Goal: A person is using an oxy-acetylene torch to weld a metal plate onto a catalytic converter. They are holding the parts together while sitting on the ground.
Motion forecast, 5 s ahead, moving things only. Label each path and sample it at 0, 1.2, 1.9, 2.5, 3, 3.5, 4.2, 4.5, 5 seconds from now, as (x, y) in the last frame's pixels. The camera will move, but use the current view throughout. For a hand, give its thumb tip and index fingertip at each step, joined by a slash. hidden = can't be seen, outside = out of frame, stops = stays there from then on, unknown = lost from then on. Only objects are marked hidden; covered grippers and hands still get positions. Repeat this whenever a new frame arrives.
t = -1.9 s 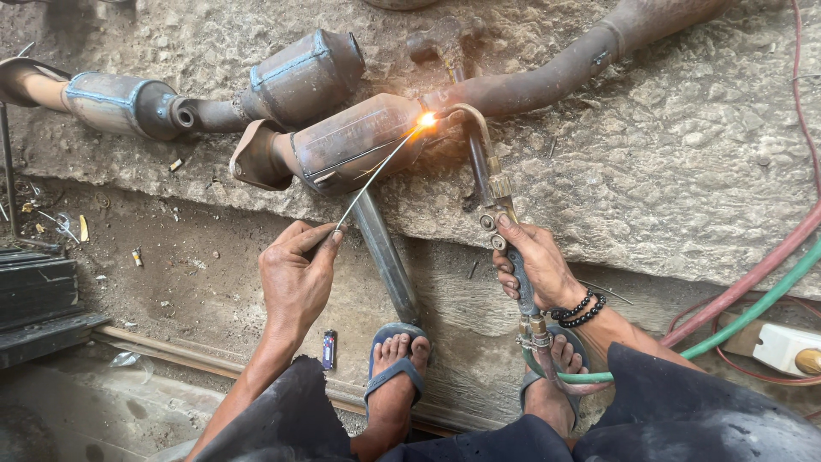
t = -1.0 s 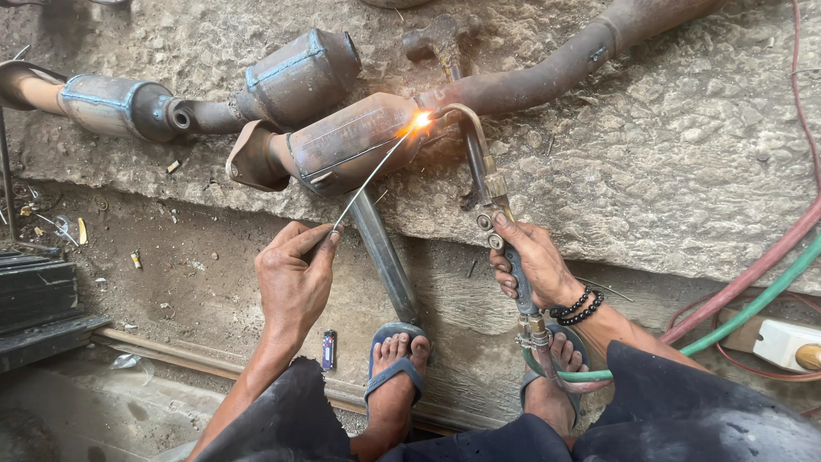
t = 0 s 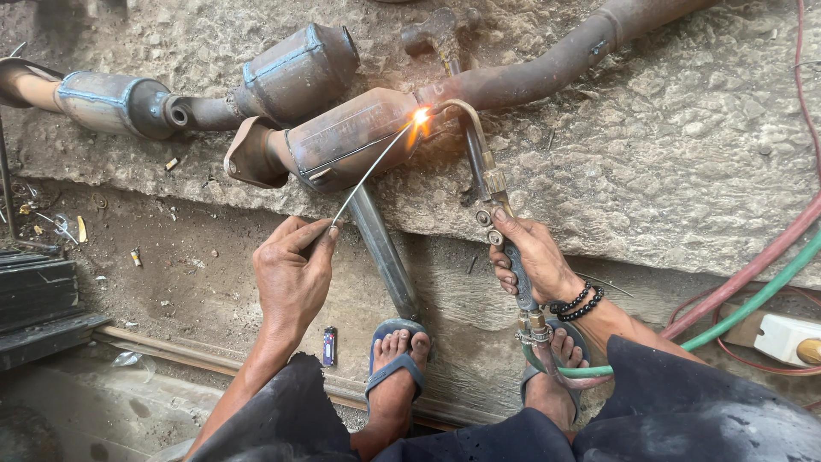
oxy-acetylene torch: (499, 201) (450, 91) (442, 38) (453, 53) (455, 56) (489, 58) (490, 65) (515, 85) (548, 105)
thin filler rod: (367, 173) (244, 270) (270, 296) stops
left hand: (330, 234)/(341, 227) (260, 318)/(254, 315) (220, 156)/(234, 161) (230, 178)/(230, 168) (229, 184)/(224, 178) (215, 163)/(212, 155) (223, 174)/(215, 164) (251, 204)/(231, 183) (195, 137)/(218, 163)
right hand: (495, 212)/(496, 250) (448, 111)/(484, 183) (436, 61)/(454, 99) (445, 76)/(474, 113) (453, 89)/(455, 120) (486, 92)/(487, 116) (487, 113)/(482, 115) (509, 87)/(532, 149) (542, 139)/(528, 154)

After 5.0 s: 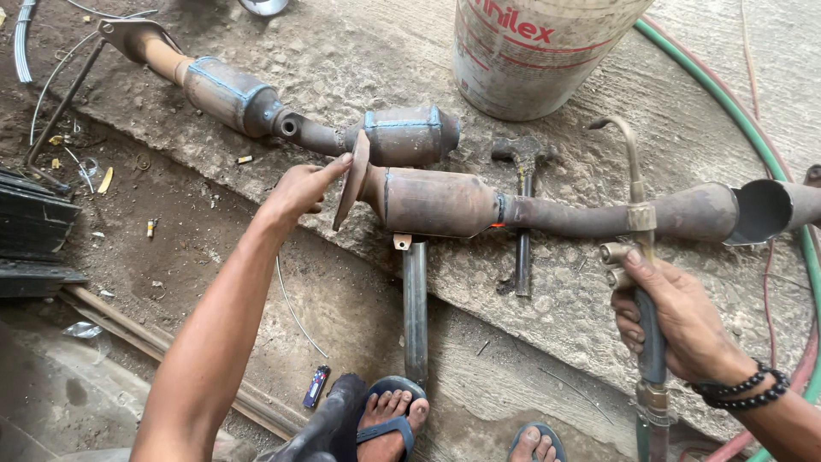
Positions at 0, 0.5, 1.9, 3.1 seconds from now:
oxy-acetylene torch: (644, 246) (685, 258) (620, 306) (595, 306)
left hand: (354, 162)/(334, 183) (374, 159)/(362, 187) (353, 268)/(354, 192) (367, 253)/(355, 192)
right hand: (633, 268)/(614, 275) (669, 269)/(646, 273) (603, 336)/(597, 336) (572, 329)/(579, 329)

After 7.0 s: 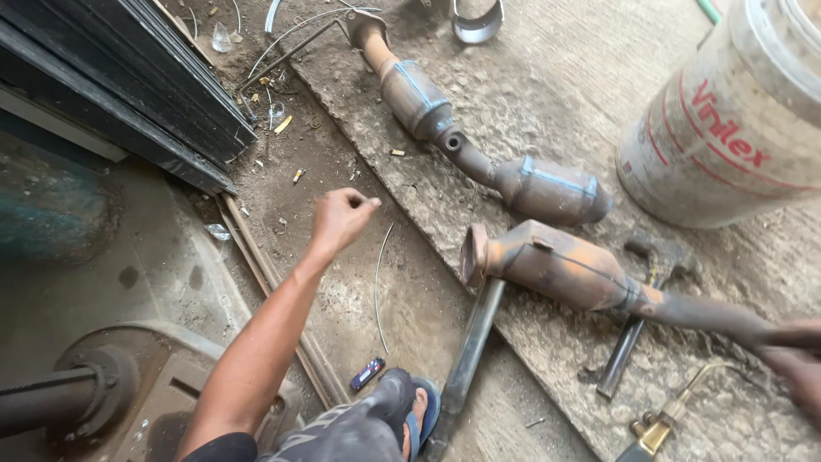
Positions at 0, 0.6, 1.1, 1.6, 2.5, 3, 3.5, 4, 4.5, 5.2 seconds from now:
oxy-acetylene torch: (658, 431) (658, 431) (658, 431) (658, 431) (658, 431) (658, 431) (658, 431) (685, 454) outside (697, 451)
long thin filler rod: (298, 28) (298, 28) (298, 28) (314, 10) (249, 44) (336, 214) (419, 302) (404, 282) stops
small dark purple lighter: (367, 373) (367, 373) (367, 373) (367, 373) (367, 373) (367, 373) (367, 373) (371, 361) (438, 342) (469, 347)
left hand: (380, 207)/(375, 215) (278, 153)/(280, 156) (272, 71)/(269, 69) (274, 79)/(277, 76) (270, 117)/(276, 110) (303, 335)/(296, 317) (434, 411)/(430, 383) (375, 387)/(371, 375) (475, 381)/(455, 353) (492, 380)/(478, 376)
right hand: (756, 346)/(759, 359) (364, 177)/(361, 147) (383, 148)/(369, 131) (383, 160)/(372, 142) (374, 172)/(365, 152) (589, 287)/(606, 291) outside outside/(694, 461) outside outside

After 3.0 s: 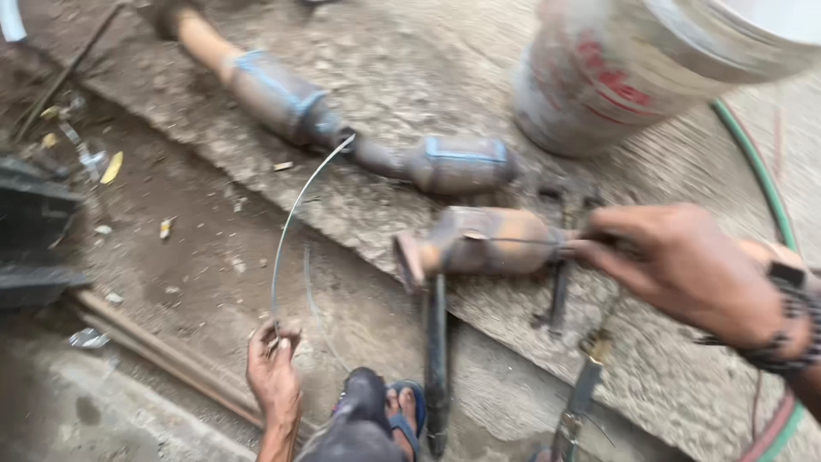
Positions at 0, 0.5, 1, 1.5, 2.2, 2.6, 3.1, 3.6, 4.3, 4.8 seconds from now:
oxy-acetylene torch: (598, 349) (598, 349) (676, 379) (786, 424) (687, 391) (674, 396) (637, 398) (619, 398) (610, 395) (657, 404)
long thin filler rod: (290, 216) (400, 293) (381, 272) stops
small dark purple lighter: (373, 349) (373, 349) (366, 341) (427, 315) (460, 315) (459, 296) (576, 274) (580, 278) (571, 280) (506, 307)
left hand: (288, 347)/(276, 331) (437, 390)/(428, 365) (376, 373)/(369, 362) (472, 358)/(448, 330) (489, 351)/(474, 349) (497, 318)/(479, 323) (595, 261)/(617, 285) (593, 258)/(614, 298) (578, 258)/(599, 296) (505, 299)/(519, 327)
right hand: (574, 266)/(593, 267) (668, 422)/(695, 406) (665, 414)/(692, 390) (772, 450)/(761, 454) (688, 432)/(678, 447) (680, 437)/(647, 421) (635, 432)/(611, 400) (614, 433)/(593, 408) (604, 429)/(585, 400) (647, 438)/(623, 394)

